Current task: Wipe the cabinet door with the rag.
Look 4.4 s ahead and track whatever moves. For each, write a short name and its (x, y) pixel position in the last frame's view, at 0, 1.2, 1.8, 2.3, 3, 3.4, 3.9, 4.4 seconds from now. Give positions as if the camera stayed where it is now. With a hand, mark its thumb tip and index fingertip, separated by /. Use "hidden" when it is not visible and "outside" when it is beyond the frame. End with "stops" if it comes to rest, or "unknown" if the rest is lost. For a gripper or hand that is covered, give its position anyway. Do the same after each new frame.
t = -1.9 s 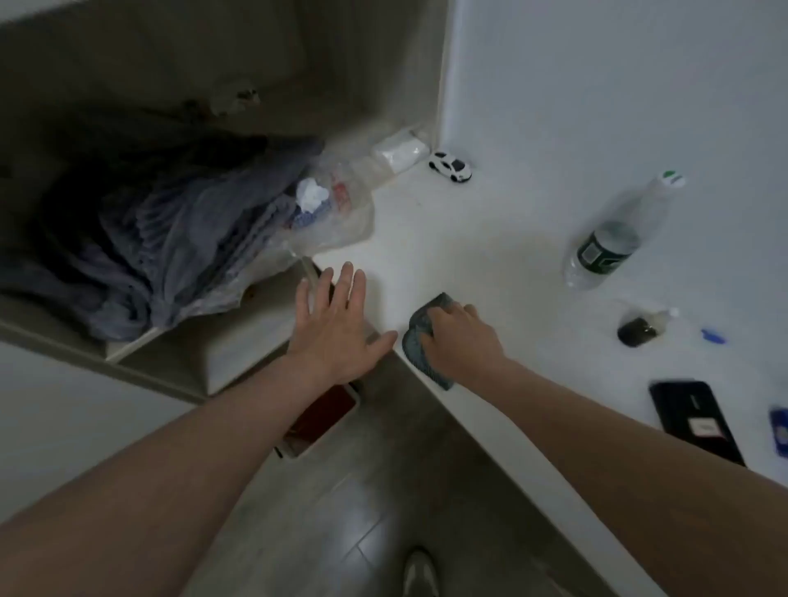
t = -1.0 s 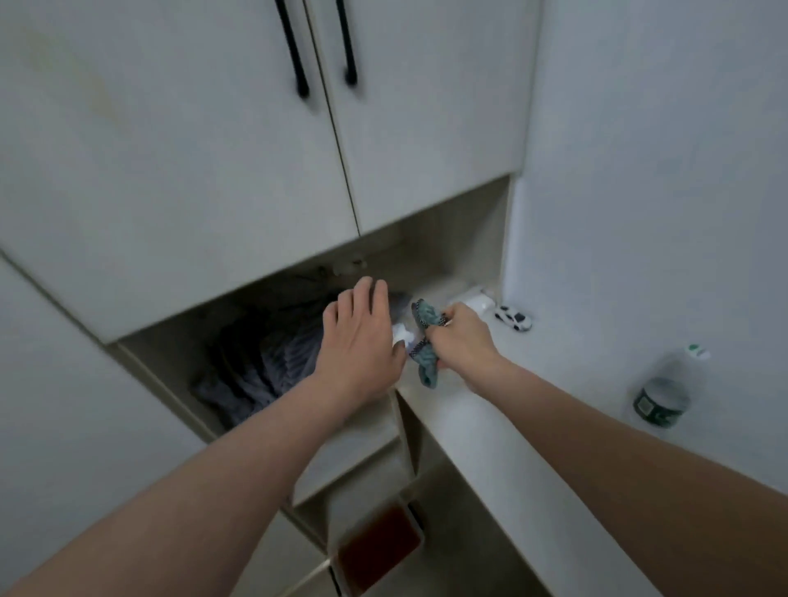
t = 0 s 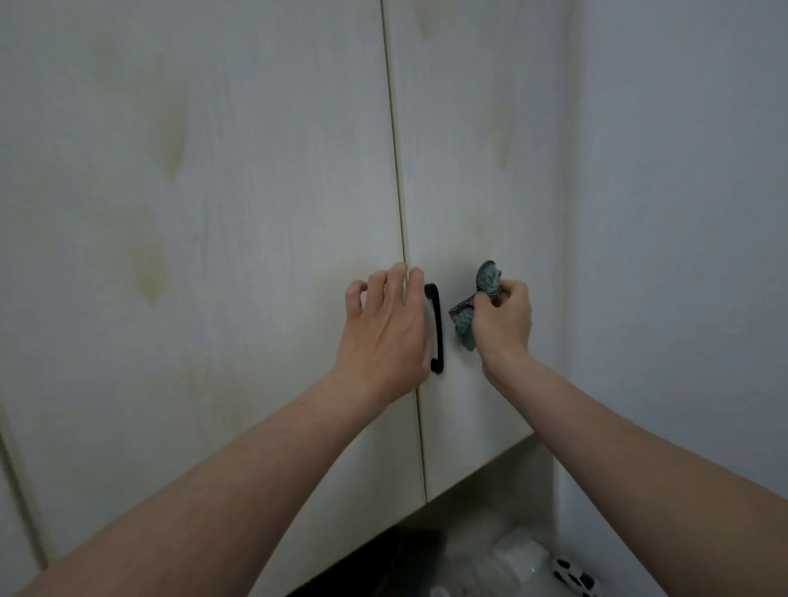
dark gray-green rag: (477, 303) outside outside outside outside outside outside outside
left hand: (417, 327)/(409, 273) (381, 21)/outside outside outside outside stops
right hand: (483, 293)/(491, 285) outside outside outside outside outside outside outside

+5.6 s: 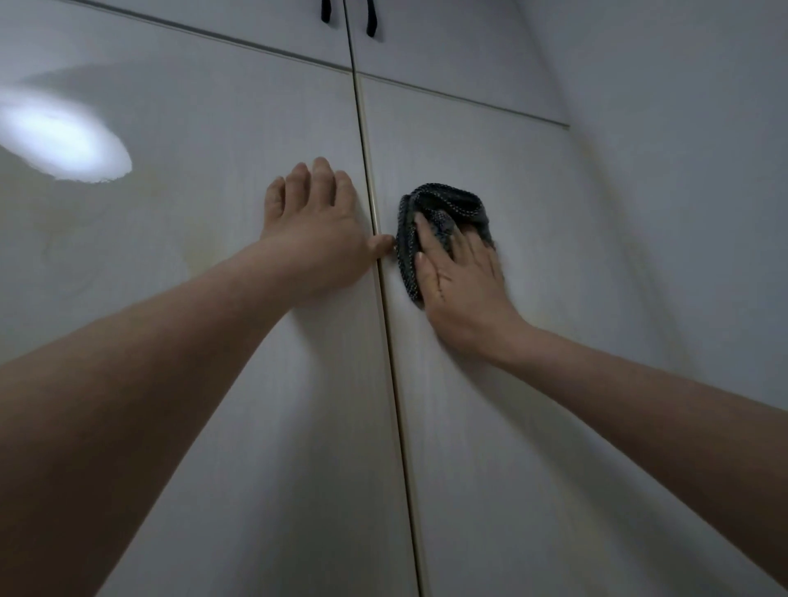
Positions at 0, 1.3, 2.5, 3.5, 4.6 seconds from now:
dark gray-green rag: (441, 231) (437, 266) (443, 315) (617, 325) (682, 378)
left hand: (393, 231)/(339, 161) (387, 290)/(364, 242) (398, 303)/(378, 233) (407, 309)/(378, 234) (408, 376)/(391, 310)
right hand: (423, 254)/(422, 207) (418, 298)/(417, 244) (417, 361)/(419, 302) (590, 338)/(604, 310) (658, 399)/(667, 370)

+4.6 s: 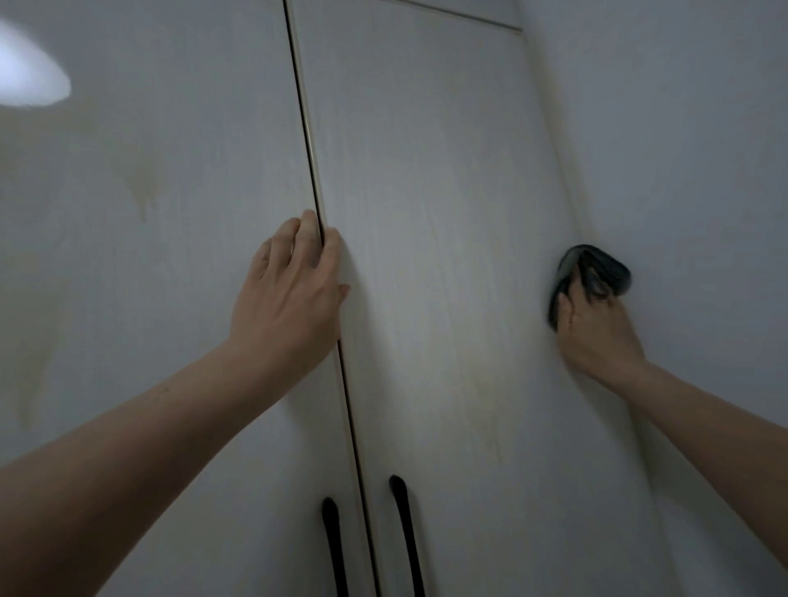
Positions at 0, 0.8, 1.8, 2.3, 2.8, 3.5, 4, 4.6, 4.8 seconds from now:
dark gray-green rag: (587, 278) (406, 365) (431, 400) (580, 353) (452, 431) (581, 415) (466, 520) (469, 393) (450, 464)
left hand: (340, 282)/(325, 227) (324, 355)/(329, 304) (343, 394)/(335, 333) (347, 389)/(336, 331) (347, 384)/(338, 325) (351, 388)/(341, 326) (406, 468)/(353, 375) (422, 484)/(352, 378) (422, 482)/(353, 378)
right hand: (563, 295)/(580, 273) (390, 405)/(386, 350) (407, 448)/(404, 387) (555, 372)/(568, 337) (420, 474)/(424, 414) (552, 437)/(566, 405) (436, 579)/(445, 510) (439, 431)/(448, 377) (433, 515)/(430, 452)

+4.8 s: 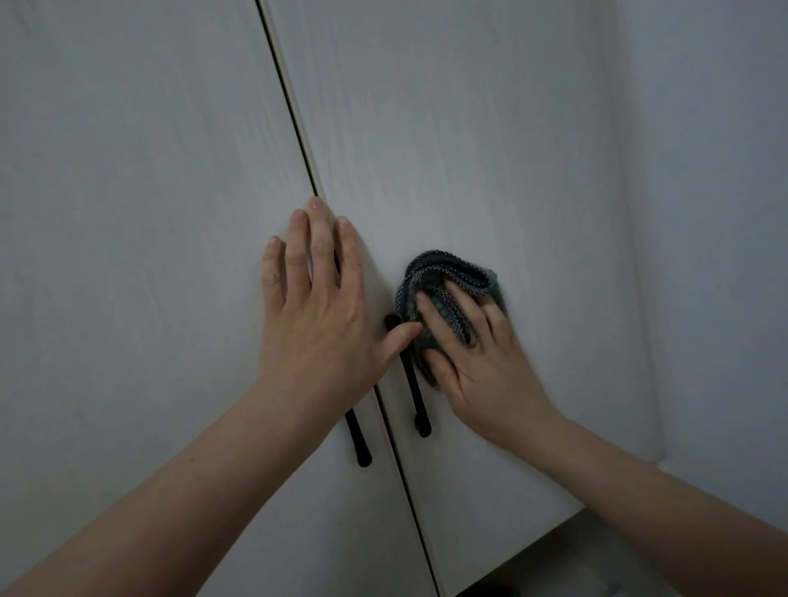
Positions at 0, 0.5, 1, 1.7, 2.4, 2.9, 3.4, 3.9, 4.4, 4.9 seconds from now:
dark gray-green rag: (446, 302) (585, 223) (487, 314) (525, 405) (582, 372) (370, 124) outside outside outside outside
left hand: (417, 314)/(334, 217) (414, 317)/(334, 220) (410, 316)/(336, 220) (426, 353)/(356, 261) (409, 348)/(351, 272) (255, 245)/(175, 146) outside outside outside outside
right hand: (430, 347)/(426, 294) (555, 247)/(575, 209) (466, 355)/(473, 300) (487, 432)/(510, 393) (562, 376)/(594, 355) (352, 128)/(369, 97) outside outside outside outside

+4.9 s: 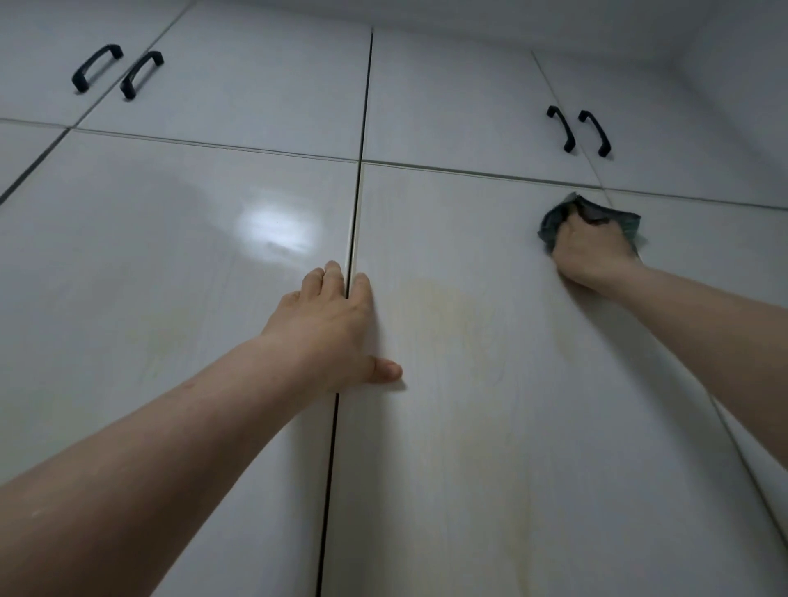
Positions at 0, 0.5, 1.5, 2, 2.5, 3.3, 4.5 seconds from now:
dark gray-green rag: (587, 225) (425, 240) (598, 285) (457, 333) (525, 301) (578, 365) (441, 451)
left hand: (400, 367)/(364, 268) (407, 366)/(363, 294) (398, 363)/(380, 308) (407, 381)/(374, 299) (400, 377)/(370, 297) (398, 378)/(369, 304) (386, 464)/(369, 388)
right hand: (566, 232)/(568, 238) (409, 245)/(410, 219) (576, 295)/(575, 272) (445, 351)/(439, 304) (498, 311)/(507, 272) (550, 385)/(559, 342) (415, 490)/(419, 419)

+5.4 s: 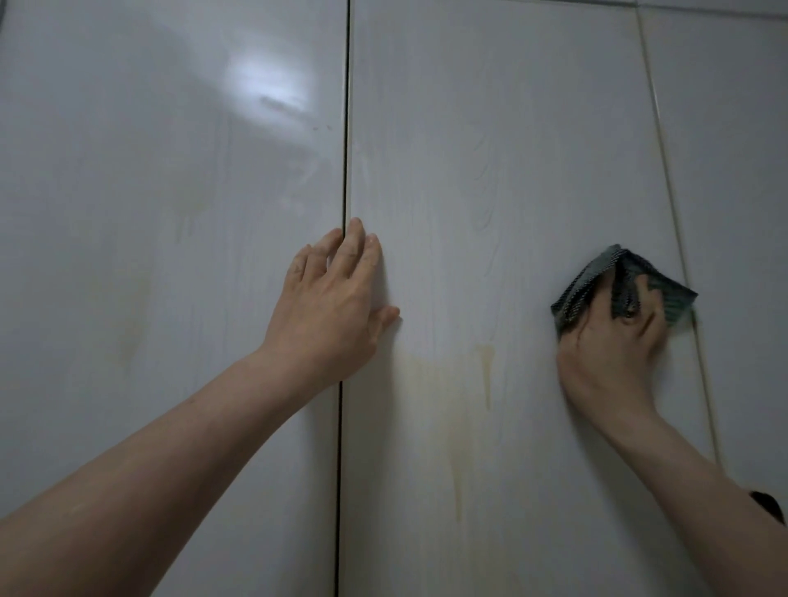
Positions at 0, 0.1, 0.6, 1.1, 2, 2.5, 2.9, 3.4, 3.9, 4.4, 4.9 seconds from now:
dark gray-green rag: (621, 294) (570, 305) (414, 364) (646, 371) (404, 449) (545, 457) (653, 465) (437, 560) (576, 580) outside outside
left hand: (395, 301)/(369, 226) (394, 301)/(368, 229) (357, 339)/(369, 279) (391, 401)/(376, 321) (341, 443)/(354, 376) (388, 490)/(351, 377) (400, 514)/(367, 395) (370, 537)/(370, 438) outside/(375, 468) outside/(372, 470) outside/(369, 471)
right hand: (583, 316)/(612, 269) (536, 329)/(559, 285) (400, 401)/(395, 344) (618, 389)/(642, 343) (377, 488)/(384, 426) (518, 491)/(532, 431) (605, 495)/(646, 440) outside/(410, 532) outside/(555, 545) outside outside

